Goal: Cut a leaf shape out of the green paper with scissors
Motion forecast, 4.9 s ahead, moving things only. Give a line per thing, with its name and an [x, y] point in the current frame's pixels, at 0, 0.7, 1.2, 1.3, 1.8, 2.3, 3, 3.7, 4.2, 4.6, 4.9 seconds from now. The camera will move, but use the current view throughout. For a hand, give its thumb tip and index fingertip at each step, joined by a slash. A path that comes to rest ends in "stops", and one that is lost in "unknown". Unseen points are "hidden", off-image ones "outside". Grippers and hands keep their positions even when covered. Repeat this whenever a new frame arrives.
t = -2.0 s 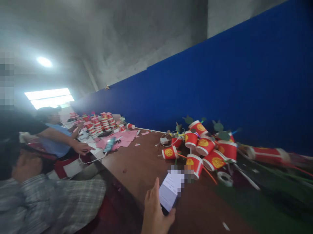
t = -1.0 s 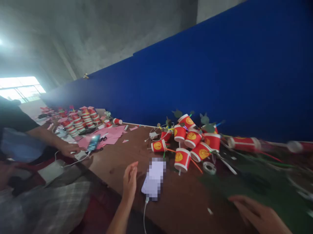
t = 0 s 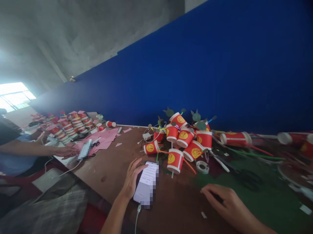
smartphone with white charging cable: [146, 184] [146, 184] [146, 184] [146, 184] [146, 184] [146, 184] [146, 184] [142, 175] [133, 167] [134, 167] [138, 179]
left hand: [135, 171]/[146, 166] [138, 173]/[148, 167] [138, 173]/[148, 167] [139, 174]/[148, 167] [138, 173]/[148, 167] [138, 173]/[148, 168] [136, 180]/[144, 173] [140, 191]/[131, 170] [130, 179]/[122, 163] [132, 181]/[123, 164] [139, 195]/[127, 177]
right hand: [203, 190]/[202, 198] [202, 191]/[203, 200] [202, 191]/[203, 200] [202, 191]/[203, 200] [202, 191]/[203, 200] [202, 191]/[203, 200] [202, 191]/[204, 201] [203, 190]/[206, 201] [203, 190]/[208, 202] [202, 191]/[208, 203] [202, 191]/[205, 202]

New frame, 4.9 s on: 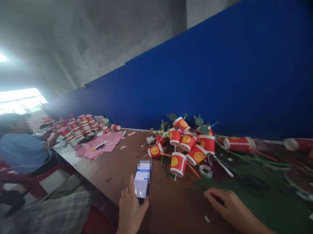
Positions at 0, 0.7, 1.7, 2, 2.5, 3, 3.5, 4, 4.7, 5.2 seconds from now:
smartphone with white charging cable: [142, 180] [150, 187] stops
left hand: [143, 196]/[131, 177] [128, 149]/[128, 147] [131, 149]/[130, 150] stops
right hand: [204, 193]/[208, 205] [163, 224]/[152, 207] [146, 187]/[145, 167] [146, 183]/[146, 162] [146, 181]/[146, 169] [152, 173]/[148, 162] [154, 187]/[148, 186] [162, 200]/[153, 203] [160, 195]/[152, 191] [153, 202]/[149, 184]

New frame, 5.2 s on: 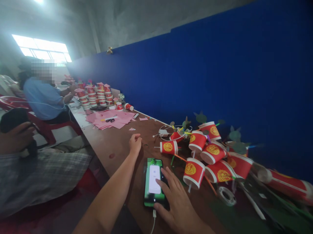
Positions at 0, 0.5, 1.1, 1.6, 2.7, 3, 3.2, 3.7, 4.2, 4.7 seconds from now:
smartphone with white charging cable: [155, 183] [155, 184] [150, 171] [150, 170] [150, 171] [150, 171] [150, 170] [147, 167] [150, 167] [150, 167]
left hand: [140, 135]/[139, 135] [140, 135]/[139, 135] [139, 134]/[139, 135] [139, 134]/[139, 135] [140, 134]/[139, 135] [139, 134]/[139, 135] [139, 134]/[139, 135] [139, 134]/[139, 135] [139, 134]/[139, 135] [167, 139]/[169, 136]
right hand: [156, 204]/[156, 182] [164, 207]/[164, 175] [154, 191]/[157, 168] [158, 194]/[160, 168] [158, 169]/[157, 160] [161, 172]/[160, 160] [155, 189]/[159, 161] [149, 192]/[157, 160] [149, 192]/[153, 167] [237, 179]/[229, 172]

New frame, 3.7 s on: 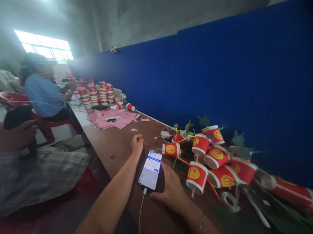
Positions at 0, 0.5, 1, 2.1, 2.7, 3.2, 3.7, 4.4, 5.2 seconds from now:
red paper cup with gold emblem: [289, 189] [289, 189] [289, 189] [289, 213] [293, 225] [278, 210] outside outside outside
left hand: [142, 135]/[141, 136] [142, 135]/[141, 136] [172, 141]/[173, 138] unknown
right hand: [152, 195]/[160, 163] [152, 195]/[156, 170] [244, 185]/[236, 178] outside [292, 203]/[288, 215] [289, 205]/[300, 186] [302, 200]/outside outside/[287, 230] outside

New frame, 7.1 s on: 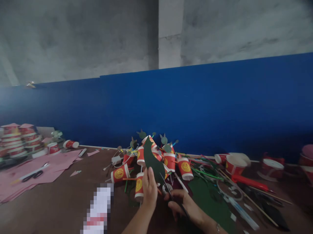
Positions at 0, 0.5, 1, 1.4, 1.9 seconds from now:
curved piece of green paper: [154, 163] [158, 160] [160, 163] [163, 158] [163, 158]
left hand: [152, 169]/[152, 168] [154, 166]/[154, 175] [160, 172]/[157, 180] stops

